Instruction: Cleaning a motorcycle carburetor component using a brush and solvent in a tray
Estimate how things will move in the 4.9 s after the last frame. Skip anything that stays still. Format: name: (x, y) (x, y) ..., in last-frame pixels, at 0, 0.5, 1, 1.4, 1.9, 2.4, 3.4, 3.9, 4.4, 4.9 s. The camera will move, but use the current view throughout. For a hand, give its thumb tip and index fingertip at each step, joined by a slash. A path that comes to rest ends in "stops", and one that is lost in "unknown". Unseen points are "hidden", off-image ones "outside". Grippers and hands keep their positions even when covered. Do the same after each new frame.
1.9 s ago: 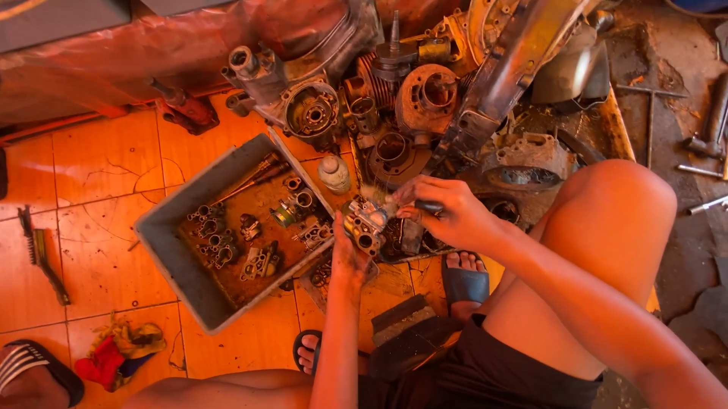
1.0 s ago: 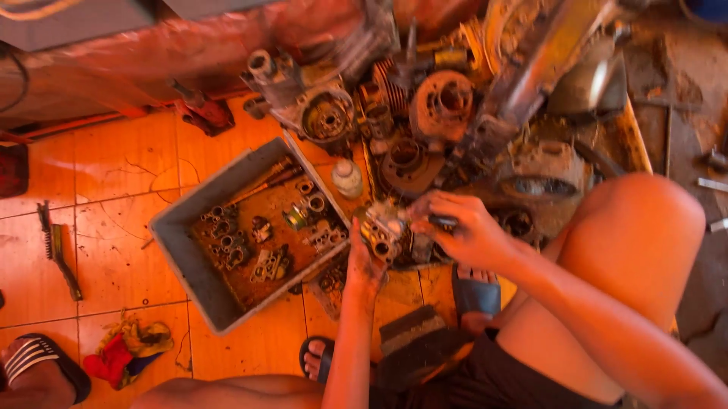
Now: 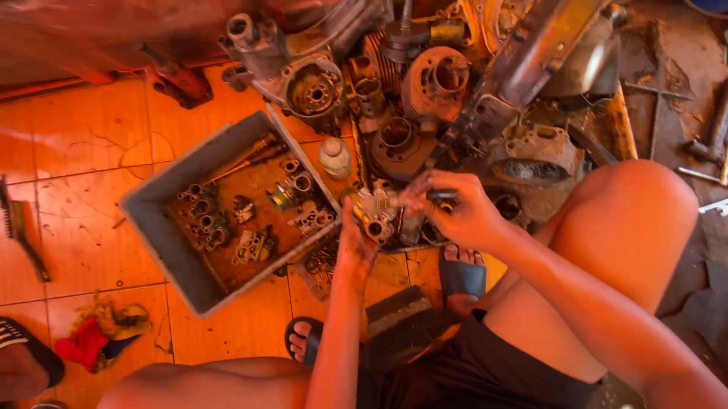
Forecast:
silver carburetor body: (374, 212) (378, 215) (377, 213) (378, 216) (381, 213) (374, 213) (378, 231) (353, 231) (354, 236) (351, 237)
left hand: (343, 195)/(374, 201) (349, 196)/(376, 203) (348, 199)/(372, 209) (341, 197)/(374, 202) (343, 198)/(375, 200) (330, 208)/(364, 208) (361, 208)/(379, 214) (330, 218)/(365, 209) (322, 214)/(351, 215) (318, 206)/(347, 208)
right hand: (407, 199)/(412, 208) (403, 215)/(407, 225) (404, 220)/(407, 225) (405, 216)/(411, 221) (411, 208)/(416, 211) (412, 203)/(415, 209) (413, 200)/(413, 212) (422, 180)/(423, 190) (427, 187)/(414, 198) (424, 185)/(420, 186)

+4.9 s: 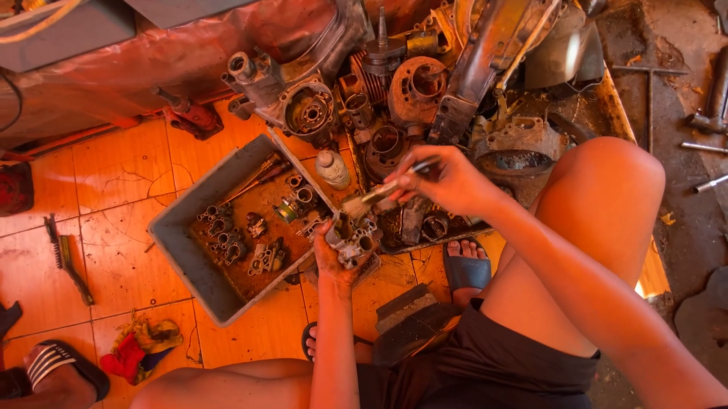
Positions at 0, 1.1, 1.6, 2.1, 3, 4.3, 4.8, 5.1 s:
small black-handled paintbrush: (389, 189) (368, 223) (365, 237) (350, 259) (358, 253) (352, 242) (355, 253) (354, 260)
left hand: (321, 213)/(347, 212) (323, 214)/(356, 211) (320, 232)/(360, 211) (314, 220)/(354, 234) (322, 217)/(361, 213) (303, 218)/(348, 213) (311, 214)/(347, 215) (317, 218)/(347, 221)
right hand: (398, 180)/(395, 181) (365, 234)/(370, 227) (356, 255)/(358, 248) (362, 279)/(347, 281) (365, 267)/(357, 270) (358, 260)/(355, 255) (359, 273)/(352, 271) (364, 280)/(353, 278)

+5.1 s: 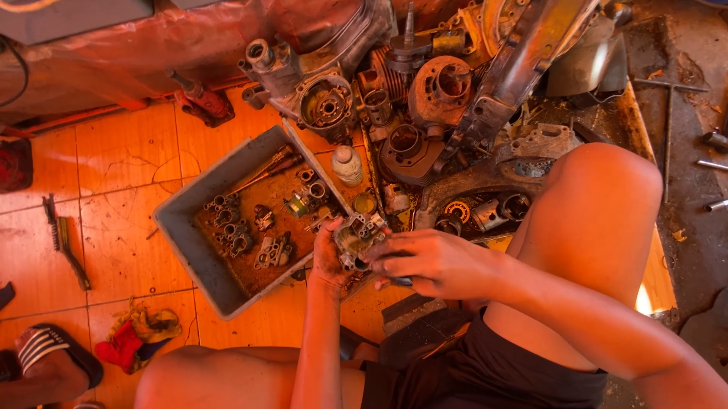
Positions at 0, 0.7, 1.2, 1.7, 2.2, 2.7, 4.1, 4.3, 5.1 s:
silver carburetor body: (358, 241) (359, 238) (352, 239) (360, 248) (340, 234) (340, 236) (335, 229) (338, 229) (346, 227)
small black-handled paintbrush: (379, 261) (379, 250) (374, 248) (388, 236) (401, 234) (397, 205) (394, 211) (391, 204) (373, 224)
left hand: (331, 214)/(361, 219) (339, 217)/(363, 224) (332, 218)/(356, 213) (357, 229)/(381, 234) (314, 215)/(351, 209) (304, 232)/(338, 211) (313, 216)/(342, 202) (318, 214)/(341, 207) (318, 206)/(347, 211)
right hand: (388, 283)/(378, 281) (392, 271)/(374, 270) (371, 269)/(371, 268) (388, 248)/(386, 252) (419, 245)/(414, 244) (410, 213)/(407, 216) (420, 199)/(418, 203) (408, 196)/(405, 200) (397, 215)/(394, 213)

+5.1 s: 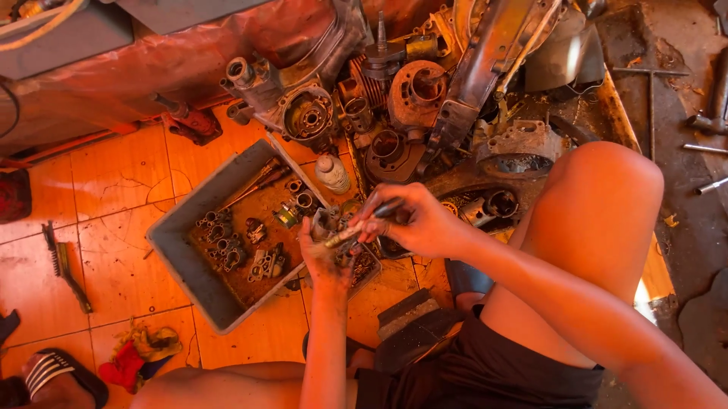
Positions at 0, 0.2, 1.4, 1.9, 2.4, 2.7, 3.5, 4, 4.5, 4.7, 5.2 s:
silver carburetor body: (331, 234) (330, 234) (297, 239) (306, 237) (319, 244) (342, 252) (331, 270) (285, 284) (301, 283) (306, 276) (326, 261)
small black-handled paintbrush: (356, 229) (356, 208) (369, 189) (359, 172) (365, 192) (368, 204) stops
left hand: (301, 216)/(331, 218) (298, 218)/(327, 219) (261, 224)/(299, 215) (276, 227)/(315, 211) (287, 228)/(326, 225) (309, 230)/(345, 230) (305, 261)/(324, 266) (254, 281)/(281, 275) (272, 279)/(292, 275) (280, 284)/(296, 277) (306, 267)/(320, 252)
right hand: (365, 221)/(362, 219) (368, 208)/(366, 207) (369, 185)/(367, 183) (338, 177)/(352, 163) (317, 286)/(316, 212) (353, 278)/(339, 223) (352, 283)/(330, 253) (363, 255)/(350, 233) (382, 284)/(370, 256) (357, 286)/(350, 255) (325, 298)/(323, 243)

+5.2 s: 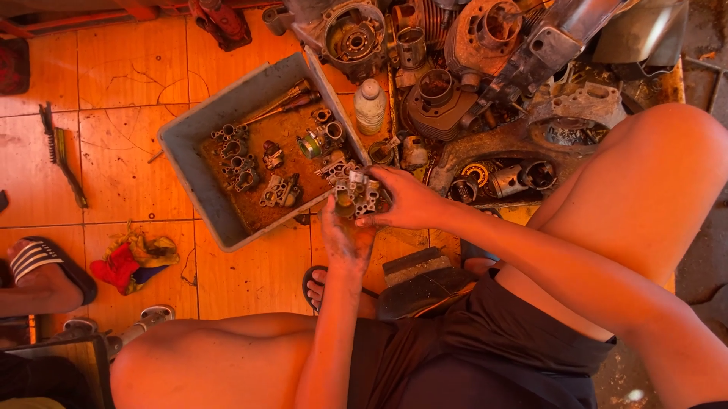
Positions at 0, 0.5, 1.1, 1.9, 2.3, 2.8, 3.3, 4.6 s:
silver carburetor body: (357, 193) (359, 188) (319, 192) (279, 208) (282, 208) (283, 194) (271, 167) (319, 169)
carburetor cover with reddish-brown float: (273, 155) (273, 155) (273, 155) (273, 155) (274, 152) (266, 119) (370, 112) (404, 130)
left hand: (335, 196)/(347, 186) (337, 200)/(355, 191) (278, 194)/(315, 166) (253, 218)/(266, 192) (255, 217)/(266, 191) (254, 202)/(268, 173) (225, 162)/(258, 123) (273, 159)/(307, 146)
right hand: (356, 227)/(360, 173) (362, 209)/(359, 164) (313, 208)/(323, 167) (299, 164)/(279, 155) (288, 169)/(277, 156) (284, 145)/(278, 130) (371, 164)/(369, 134) (408, 171)/(392, 154)

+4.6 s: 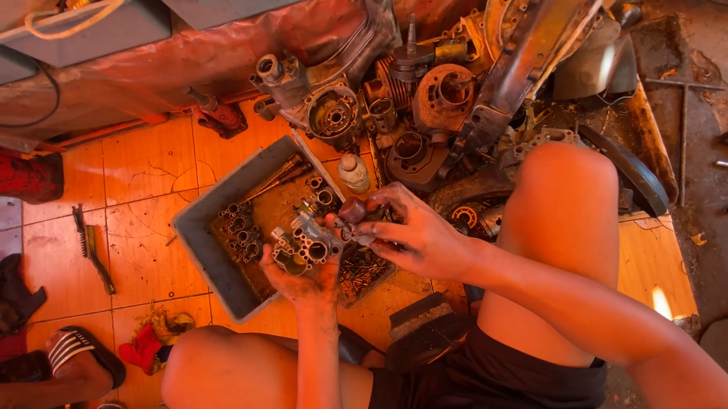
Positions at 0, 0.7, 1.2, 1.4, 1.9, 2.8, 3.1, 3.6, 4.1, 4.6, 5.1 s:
silver carburetor body: (305, 244) (267, 241) (266, 224) (269, 212) (289, 215) (282, 222) stops
carburetor cover with reddish-brown float: (354, 222) (345, 211) (276, 200) (267, 192) (282, 196) (333, 236) (342, 237) (349, 219) (344, 232) (340, 231) (345, 225)
left hand: (263, 243)/(292, 224) (248, 232)/(252, 234) (278, 220)/(260, 217) (281, 211)/(267, 209) (296, 218)/(280, 219) (306, 208)/(307, 216) (315, 216)/(312, 229) (331, 208)/(346, 210) (316, 231)/(316, 220) (326, 242)/(332, 213) (331, 247)/(328, 235)
right hand: (377, 242)/(358, 232) (361, 238)/(354, 225) (281, 213)/(281, 203) (270, 204)/(272, 192) (284, 206)/(285, 196) (341, 246)/(316, 210) (351, 240)/(334, 215) (361, 231)/(351, 220) (361, 245)/(354, 237) (366, 241)/(355, 234) (362, 233)/(356, 223)

